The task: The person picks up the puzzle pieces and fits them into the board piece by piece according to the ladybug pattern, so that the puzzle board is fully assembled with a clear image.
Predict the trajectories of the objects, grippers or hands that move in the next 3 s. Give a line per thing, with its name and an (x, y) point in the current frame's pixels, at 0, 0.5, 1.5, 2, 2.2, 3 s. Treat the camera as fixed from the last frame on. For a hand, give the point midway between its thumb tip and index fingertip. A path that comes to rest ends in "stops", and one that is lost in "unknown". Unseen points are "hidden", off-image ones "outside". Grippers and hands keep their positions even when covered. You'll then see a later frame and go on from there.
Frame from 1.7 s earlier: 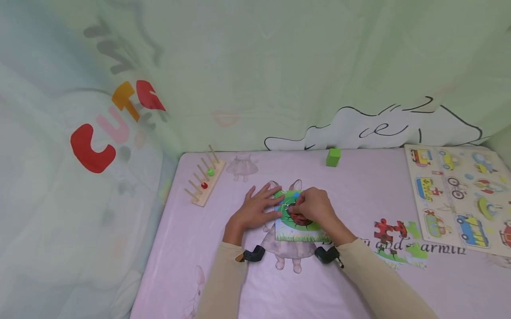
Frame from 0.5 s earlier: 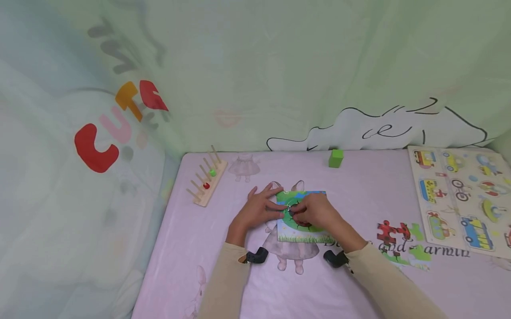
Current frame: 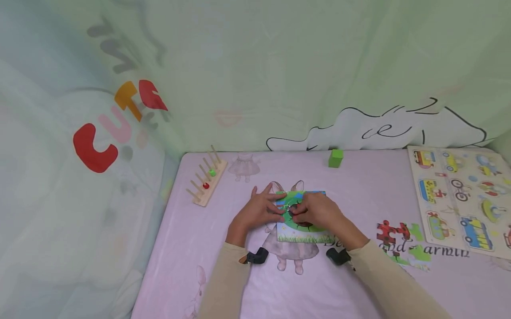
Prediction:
right hand: (305, 218) (305, 215) (305, 215) (304, 214) (304, 214) (327, 205)

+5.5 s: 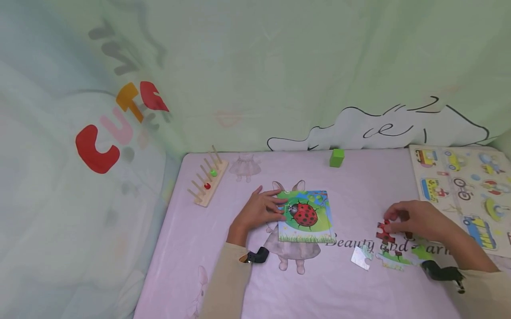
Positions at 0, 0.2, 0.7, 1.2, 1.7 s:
red spotted puzzle piece: (386, 232) (385, 232) (378, 227) (375, 225) (363, 217)
right hand: (394, 225) (393, 226) (386, 224) (383, 221) (370, 208)

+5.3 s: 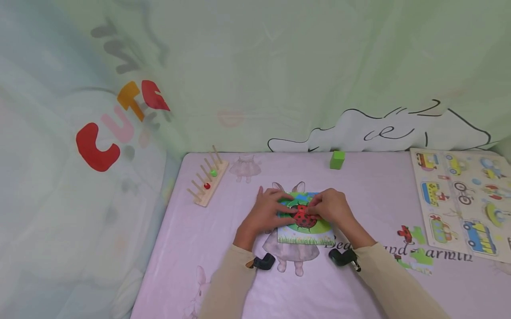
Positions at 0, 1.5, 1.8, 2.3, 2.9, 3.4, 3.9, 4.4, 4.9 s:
right hand: (320, 210) (319, 216) (318, 217) (318, 217) (324, 216) (364, 214) (408, 224) (415, 230) (412, 230)

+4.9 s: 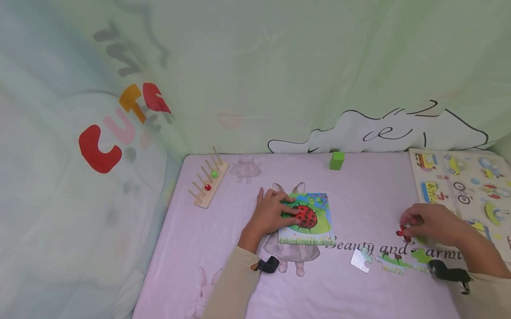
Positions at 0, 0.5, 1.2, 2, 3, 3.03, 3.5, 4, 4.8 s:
red and light green puzzle piece: (410, 234) (397, 231) (369, 217) (325, 217) (318, 216) stops
right hand: (412, 229) (400, 225) (375, 212) (342, 210) (333, 211) (333, 211) (333, 212) (336, 216) (335, 218)

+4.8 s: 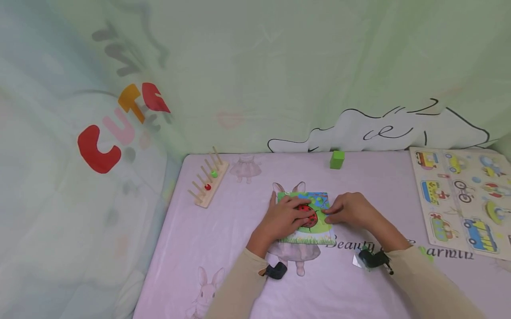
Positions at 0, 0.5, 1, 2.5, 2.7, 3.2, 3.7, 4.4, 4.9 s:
left hand: (323, 216) (322, 215) (321, 216) (322, 216) (316, 215) (304, 213) (298, 217) unknown
right hand: (335, 217) (334, 217) (334, 218) (334, 219) (333, 218) (333, 218) (333, 217) (353, 229) (368, 253)

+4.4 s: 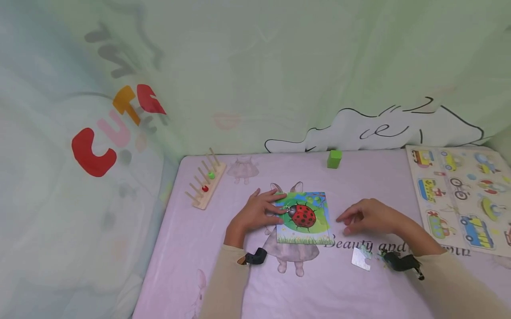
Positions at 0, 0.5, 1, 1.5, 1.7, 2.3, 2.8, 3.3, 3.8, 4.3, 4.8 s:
pale grass corner puzzle piece: (362, 258) (362, 258) (362, 258) (351, 246) (344, 233) (315, 222) (296, 221) (292, 224) (290, 224) stops
right hand: (351, 228) (367, 252) (370, 254) (363, 241) (352, 232) (323, 216) (309, 215) (309, 221) stops

